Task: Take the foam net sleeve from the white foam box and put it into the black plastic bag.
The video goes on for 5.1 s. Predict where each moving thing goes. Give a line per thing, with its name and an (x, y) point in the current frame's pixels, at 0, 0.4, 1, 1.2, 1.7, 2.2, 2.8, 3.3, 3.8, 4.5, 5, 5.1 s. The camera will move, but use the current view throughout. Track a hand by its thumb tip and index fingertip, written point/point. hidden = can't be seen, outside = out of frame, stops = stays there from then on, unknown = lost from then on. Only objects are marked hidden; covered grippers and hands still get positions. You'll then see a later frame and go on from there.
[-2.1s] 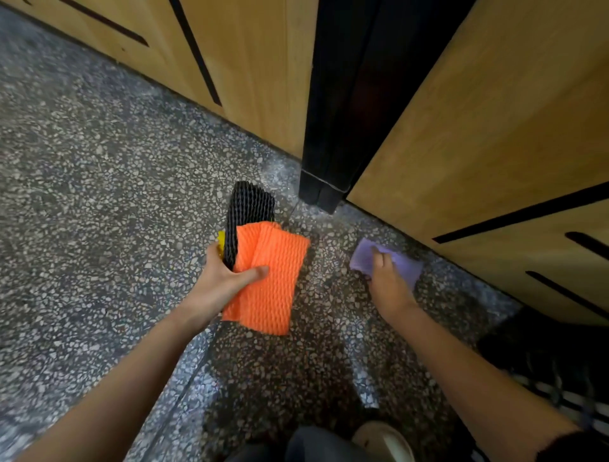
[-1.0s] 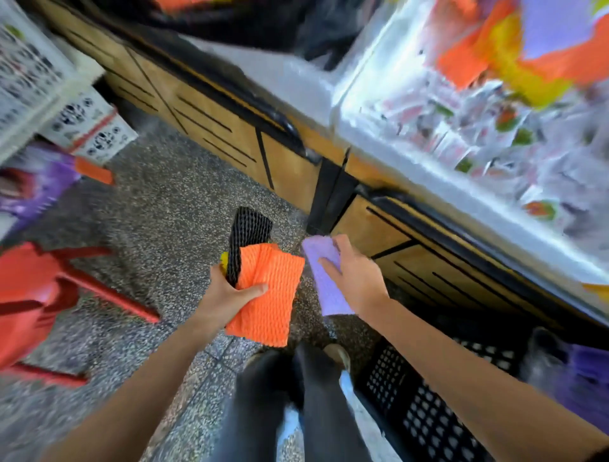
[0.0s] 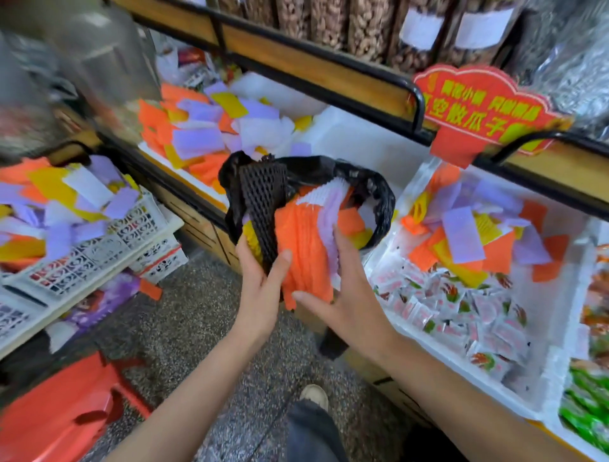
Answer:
black plastic bag: (319, 195) (319, 195) (321, 201) (322, 208) (324, 210) (314, 186) (304, 193) (305, 151) (307, 174) (321, 166) stops
bunch of orange, black and yellow foam sleeves: (285, 233) (317, 176) (336, 168) (333, 165) (321, 171) (315, 177) (317, 151) stops
purple foam net sleeve: (331, 224) (352, 147) (365, 131) (358, 118) (333, 119) (312, 134) (309, 92) (309, 92) (309, 92) hidden hidden hidden
yellow foam net sleeve: hidden hidden hidden hidden hidden hidden hidden hidden hidden (378, 200) (387, 212) (386, 210)
left hand: (289, 245)/(264, 223) (312, 188)/(313, 187) (272, 170)/(272, 139) (274, 163)/(270, 166) (280, 181)/(281, 173) (280, 120)/(282, 132) (258, 186)/(261, 186) (276, 87)/(281, 79) (299, 112)/(302, 106) (404, 228)/(405, 205) (387, 228)/(379, 216) (381, 219)/(378, 214)
right hand: (288, 287)/(332, 220) (306, 206)/(353, 160) (341, 192)/(368, 147) (339, 191)/(358, 145) (333, 189)/(348, 140) (333, 212)/(340, 174) (337, 177)/(339, 143) (360, 108)/(371, 114) (366, 144)/(374, 142) (462, 243)/(489, 248) (458, 243)/(466, 249) (460, 248)/(469, 251)

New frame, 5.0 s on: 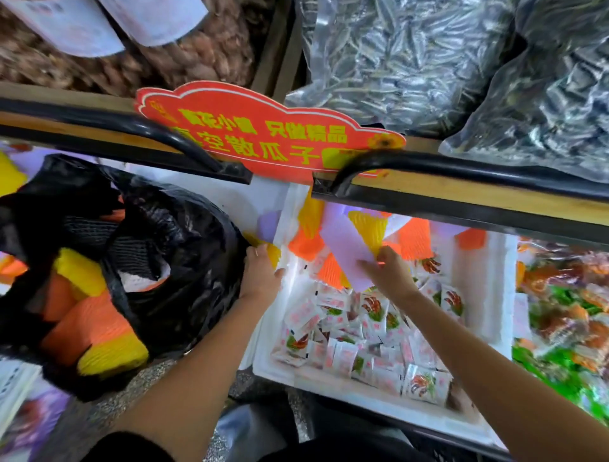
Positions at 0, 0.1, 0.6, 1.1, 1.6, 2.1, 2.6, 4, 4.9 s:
yellow foam net sleeve: (266, 251) (263, 250) (341, 290) (328, 338) (295, 341) (304, 331) (287, 331) (301, 317) (294, 305)
purple foam net sleeve: (348, 251) (349, 265) (368, 303) (306, 324) (271, 325) (278, 318) (264, 311) (283, 300) (279, 293)
orange and yellow foam sleeve pair: hidden hidden (374, 266) (374, 266) (362, 256) (342, 297) (306, 320) (316, 327) (308, 315)
white foam net sleeve: (395, 224) (395, 224) (395, 224) (395, 224) (395, 224) (395, 224) (395, 224) (324, 302) (317, 282)
orange foam net sleeve: (414, 238) (414, 238) (414, 238) (414, 238) (414, 238) (414, 238) (414, 238) (411, 229) (341, 299)
left hand: (276, 267)/(263, 252) (265, 260)/(261, 252) (345, 338)/(353, 314) (333, 329)/(329, 314) (298, 333)/(293, 318) (304, 318)/(292, 320) (311, 323)/(288, 308) (327, 315)/(301, 303) (333, 310)/(297, 287)
right hand: (360, 263)/(372, 266) (362, 272)/(374, 271) (355, 293)/(358, 299) (336, 338)/(332, 325) (376, 281)/(374, 247) (351, 317)/(356, 295) (355, 288)/(364, 270) (394, 270)/(403, 251) (335, 346)/(340, 317)

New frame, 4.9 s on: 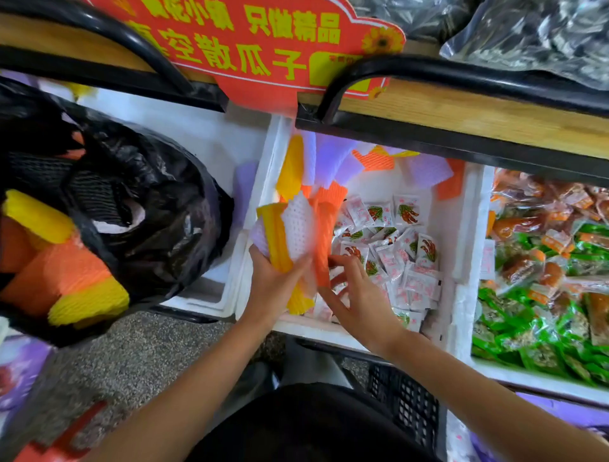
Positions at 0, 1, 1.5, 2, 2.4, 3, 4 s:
black plastic bag: (105, 210) (134, 204) (155, 211) (148, 214) (161, 209) (139, 207) (139, 207)
yellow foam net sleeve: (276, 248) outside outside (117, 199) (154, 183) (143, 226) (143, 226)
purple foam net sleeve: (260, 236) outside outside (128, 219) (170, 196) (170, 219) (170, 219)
orange and yellow foam sleeve pair: (290, 257) outside outside (134, 240) (179, 214) (156, 266) (156, 266)
white foam net sleeve: (299, 229) outside outside (160, 259) (194, 233) hidden (191, 278)
orange foam net sleeve: (324, 238) (9, 216) (117, 232) hidden hidden hidden hidden
orange foam net sleeve: (331, 196) (331, 196) (331, 196) (331, 196) (331, 196) (331, 196) (323, 212)
left hand: (315, 252)/(279, 232) outside outside (120, 266)/(119, 209) (170, 233)/(144, 181) (192, 254)/(191, 223) (286, 229)/(283, 221)
right hand: (317, 286)/(322, 259) (28, 242)/(59, 225) (125, 212)/(133, 174) (123, 171)/(119, 205) (119, 198)/(134, 215) (309, 233)/(308, 214) (319, 213)/(323, 211)

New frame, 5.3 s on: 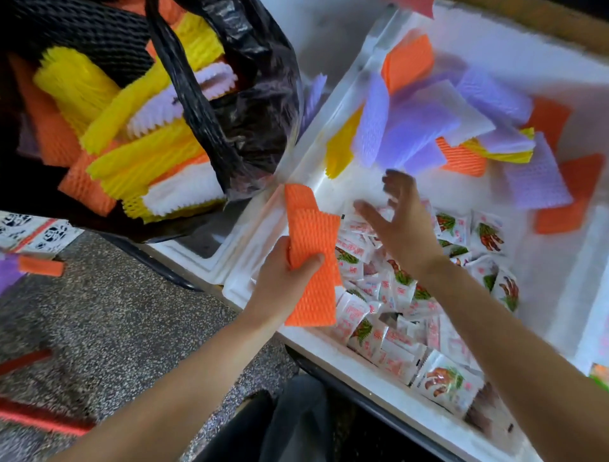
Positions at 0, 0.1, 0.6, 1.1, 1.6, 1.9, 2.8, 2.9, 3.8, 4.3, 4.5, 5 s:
orange foam net sleeve: (303, 229) (302, 223) (311, 213) (336, 201) (322, 198) (312, 194) (346, 189) (347, 193) (345, 198) (324, 192) stops
orange foam net sleeve: (314, 271) (315, 265) (320, 258) (345, 284) (324, 284) (320, 281) (333, 283) (332, 286) (352, 285) (320, 280) (320, 280) (326, 285)
purple and yellow foam sleeve pair: (362, 129) (362, 129) (364, 131) (371, 197) (353, 207) (341, 203) (376, 196) (377, 202) (363, 192) (341, 189) stops
purple foam net sleeves: (414, 135) (414, 135) (414, 135) (414, 135) (411, 141) (408, 157) (470, 202) (445, 214) (399, 201) (378, 204) stops
white and purple foam sleeve pair: (471, 119) (471, 119) (471, 119) (471, 119) (471, 119) (471, 119) (471, 119) (471, 119) (471, 119) (451, 128) (448, 131) (451, 171)
left hand: (323, 251)/(315, 246) (323, 245)/(315, 241) (328, 236)/(320, 233) (386, 211)/(359, 217) (355, 211)/(345, 219) (345, 204)/(331, 209) (381, 228)/(352, 196) (389, 234)/(354, 198) (401, 204)/(384, 207) (376, 207)/(348, 198) (367, 204)/(348, 196) (372, 207)/(353, 197)
right hand: (350, 198)/(382, 167) (334, 172)/(379, 139) (371, 156)/(379, 133) (365, 248)/(362, 225) (404, 143)/(449, 150) (406, 170)/(428, 178) (460, 202)/(476, 208) (446, 208)/(459, 210) (402, 231)/(389, 211) (431, 158)/(450, 124) (433, 156)/(431, 142) (482, 171)/(489, 161)

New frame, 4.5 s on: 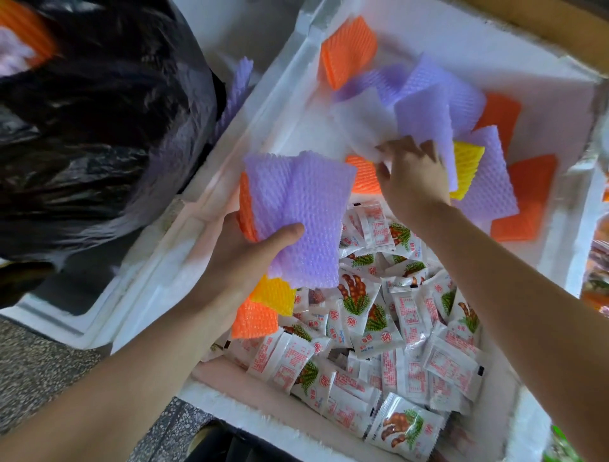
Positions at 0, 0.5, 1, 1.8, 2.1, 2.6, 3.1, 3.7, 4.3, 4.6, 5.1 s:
black plastic bag: (100, 133) (100, 133) (100, 133) (100, 133) (100, 133) (100, 133) (100, 133) outside outside hidden hidden
orange foam net sleeve: (247, 208) (248, 214) (239, 220) (249, 240) (239, 248) hidden hidden hidden outside outside outside
orange foam net sleeve: (254, 319) (262, 327) (255, 341) (258, 370) (251, 393) hidden hidden hidden outside hidden hidden
purple and yellow foam sleeve pair: (269, 202) (267, 204) (256, 203) (268, 222) (264, 222) (16, 30) hidden hidden (78, 90) (80, 89) (53, 73)
purple foam net sleeves: (316, 219) (320, 221) (315, 227) (324, 256) (326, 263) hidden hidden hidden outside (81, 19) outside
white and purple foam sleeve pair: (400, 129) (400, 185) (408, 212) (418, 232) (421, 232) hidden hidden hidden outside stops
left hand: (305, 223)/(281, 214) (310, 229)/(287, 216) (294, 234)/(273, 218) (310, 263)/(282, 245) (321, 274)/(280, 236) unknown
right hand: (385, 158)/(382, 141) (438, 183)/(445, 170) (405, 222)/(403, 227) (399, 237)/(474, 231) (399, 237)/(447, 220) unknown

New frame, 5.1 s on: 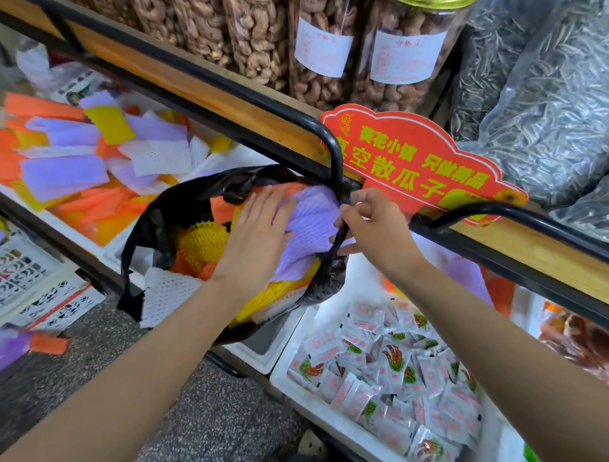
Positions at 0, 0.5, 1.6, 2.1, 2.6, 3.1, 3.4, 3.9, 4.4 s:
black plastic bag: (236, 252) (238, 260) (256, 240) (216, 240) stops
orange foam net sleeve: (226, 210) (199, 197) (199, 197) (199, 197) hidden hidden hidden hidden hidden
purple and yellow foam sleeve pair: (290, 255) (251, 277) (213, 254) (213, 254) hidden hidden hidden hidden hidden
purple foam net sleeves: (309, 227) (297, 227) (265, 208) (265, 208) hidden hidden hidden hidden hidden
white and purple foam sleeve pair: (168, 295) (168, 295) (161, 295) (181, 310) hidden hidden hidden hidden hidden
orange foam net sleeve: (414, 277) (414, 277) (414, 277) (414, 277) (414, 277) (413, 280) (408, 279) (421, 291) (393, 283)
yellow foam net sleeve: (424, 296) (424, 296) (424, 296) (424, 296) (424, 296) (428, 302) (452, 304) (421, 320) (405, 317)
purple foam net sleeve: (468, 281) (468, 281) (468, 281) (468, 281) (468, 281) (468, 281) (468, 281) (469, 284) (422, 278)
left hand: (285, 233)/(283, 203) (235, 258)/(235, 236) (139, 262)/(131, 245) (344, 336)/(344, 323) (399, 297)/(399, 281) (405, 293)/(392, 284) (393, 286)/(393, 283) (407, 303)/(401, 298) (390, 298)/(380, 299)
right hand: (344, 206)/(348, 200) (273, 288)/(250, 249) (205, 267)/(210, 218) (391, 326)/(388, 314) (437, 308)/(443, 287) (430, 306)/(433, 298) (442, 299)/(443, 301) (449, 304)/(461, 287) (435, 302)/(439, 287)

